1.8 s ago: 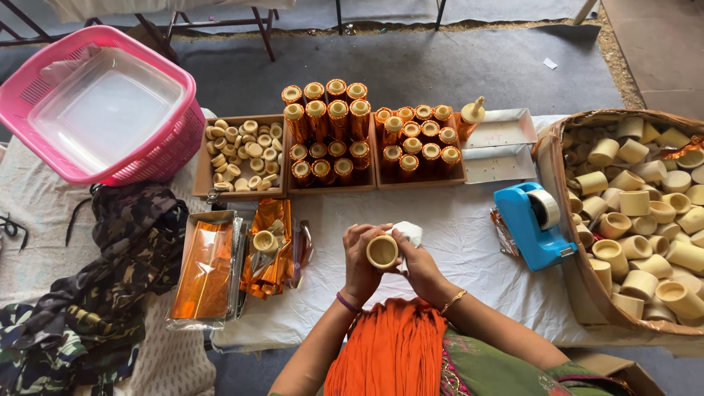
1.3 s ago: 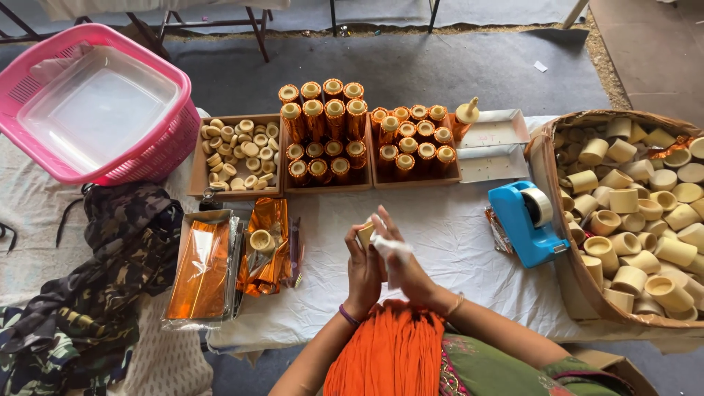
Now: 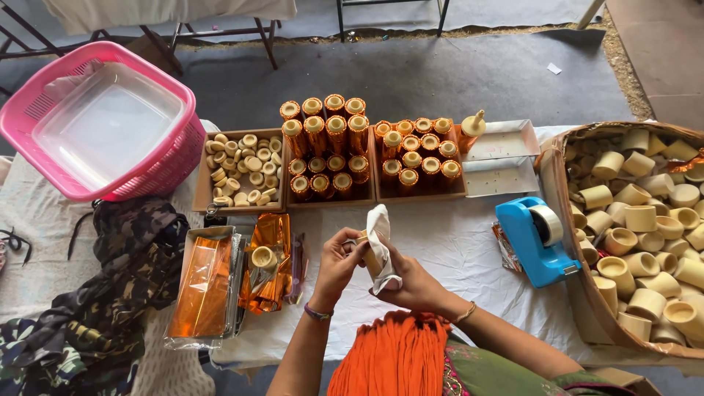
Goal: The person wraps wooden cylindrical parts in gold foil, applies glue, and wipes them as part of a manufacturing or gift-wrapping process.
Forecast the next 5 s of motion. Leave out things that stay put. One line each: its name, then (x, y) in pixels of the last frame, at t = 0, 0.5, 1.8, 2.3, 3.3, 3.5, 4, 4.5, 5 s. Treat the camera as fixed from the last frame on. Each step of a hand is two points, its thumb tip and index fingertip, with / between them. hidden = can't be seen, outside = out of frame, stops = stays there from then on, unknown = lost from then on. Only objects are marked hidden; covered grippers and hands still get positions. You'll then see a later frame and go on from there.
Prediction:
long wooden cylinder: (372, 255) (377, 258) (388, 239) (392, 274) (393, 252) (380, 251) (386, 259) stops
white wiping cloth: (381, 246) (384, 248) (417, 245) (414, 242) (421, 234) (406, 269) (407, 275) (409, 280) (414, 275)
left hand: (366, 244)/(366, 241) (373, 250)/(374, 252) (362, 232)/(367, 226) (396, 256)/(387, 222) (397, 274)/(384, 256) (354, 238)/(365, 242) (359, 246)/(373, 251) (360, 248)/(370, 251) (365, 246)/(377, 251)
right hand: (375, 292)/(377, 234) (380, 282)/(381, 239) (410, 236)/(387, 244) (397, 248)/(401, 237) (412, 230)/(405, 234) (387, 268)/(401, 260) (391, 269)/(406, 260) (394, 273)/(406, 266) (393, 269)/(409, 259)

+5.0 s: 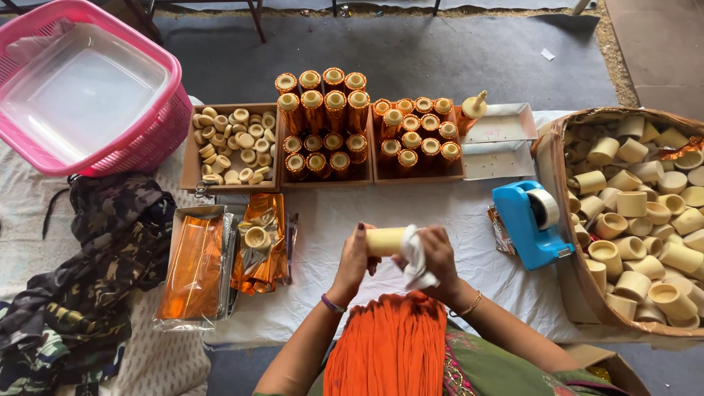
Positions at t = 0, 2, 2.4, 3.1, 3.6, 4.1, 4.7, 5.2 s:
long wooden cylinder: (389, 242) (383, 226) (385, 226) (394, 224) (395, 222) (392, 211) (384, 209) (414, 232)
white wiping cloth: (416, 259) hidden (423, 215) (423, 229) (429, 222) (432, 211) (413, 220) (409, 211)
left hand: (365, 229)/(376, 235) (359, 214)/(375, 225) (360, 211)/(376, 224) (382, 224)/(371, 218) (380, 219)/(380, 217) (386, 230)/(380, 206) (393, 219)/(372, 200) (427, 245)/(401, 217)

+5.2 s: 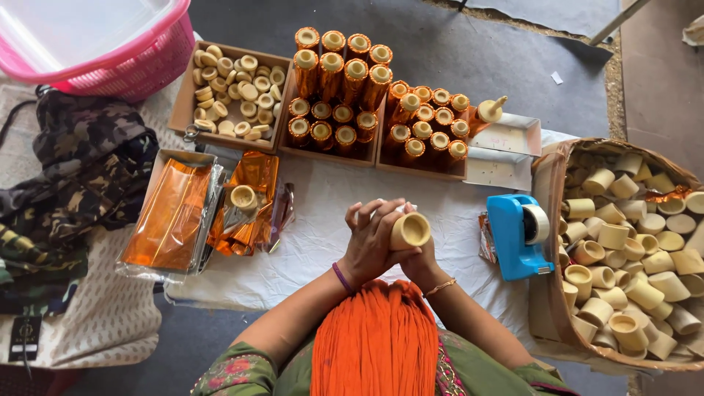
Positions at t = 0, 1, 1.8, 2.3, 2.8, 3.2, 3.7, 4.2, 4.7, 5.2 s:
long wooden cylinder: (408, 232) (363, 208) stops
white wiping cloth: (405, 208) (450, 220) (450, 230) stops
short wooden cup: (243, 198) (243, 198) (238, 191) (233, 193) (218, 199) (204, 204) (184, 213) (184, 210) (234, 208) (227, 227)
orange-gold foil sheet with silver back: (244, 207) (244, 207) (244, 207) (254, 194) (253, 198) (255, 195) (238, 201) (251, 198) (301, 207) (302, 209)
left hand: (421, 249)/(402, 215) (360, 227)/(347, 195) (260, 205)/(251, 190) (253, 207)/(244, 196) (259, 204)/(245, 191) (251, 197)/(246, 193) (197, 202)/(193, 199) (208, 199)/(203, 195) (255, 209)/(238, 182) (313, 222)/(293, 193)
right hand: (419, 209)/(394, 211) (440, 234)/(469, 209) (284, 207)/(282, 200) (273, 200)/(271, 188) (269, 195)/(269, 177) (272, 189)/(270, 183) (261, 201)/(262, 195) (279, 194)/(277, 187) (316, 207)/(325, 189) (307, 207)/(318, 189)

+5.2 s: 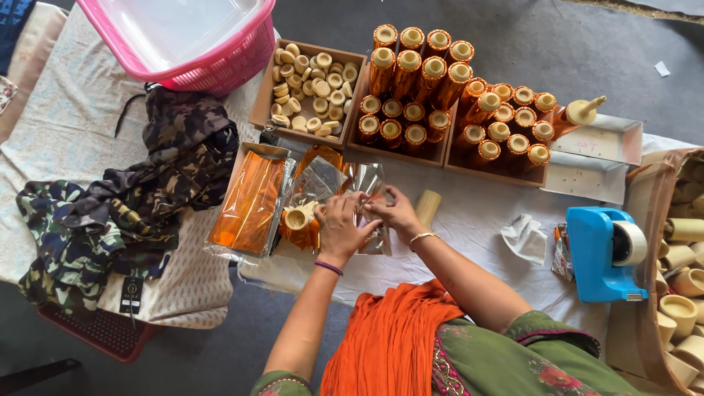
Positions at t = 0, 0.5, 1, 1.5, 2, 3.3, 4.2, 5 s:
short wooden cup: (296, 220) (296, 220) (297, 218) (299, 217) hidden hidden (312, 201) (303, 202)
orange-gold foil sheet with silver back: (366, 208) (356, 212) (343, 211) (325, 204) (325, 206) (330, 201) (330, 199) (370, 205)
left hand: (376, 221)/(358, 192) (338, 204)/(337, 198) (322, 199)/(316, 188) (290, 208)/(289, 191) (304, 233)/(302, 215) (316, 194)/(305, 183) (320, 205)/(302, 188) (330, 212)/(326, 182)
right hand: (370, 205)/(381, 187) (370, 206)/(376, 193) (360, 209)/(366, 184) (345, 222)/(318, 197) (342, 225)/(343, 224) (356, 230)/(328, 199) (341, 230)/(327, 193) (391, 224)/(392, 224)

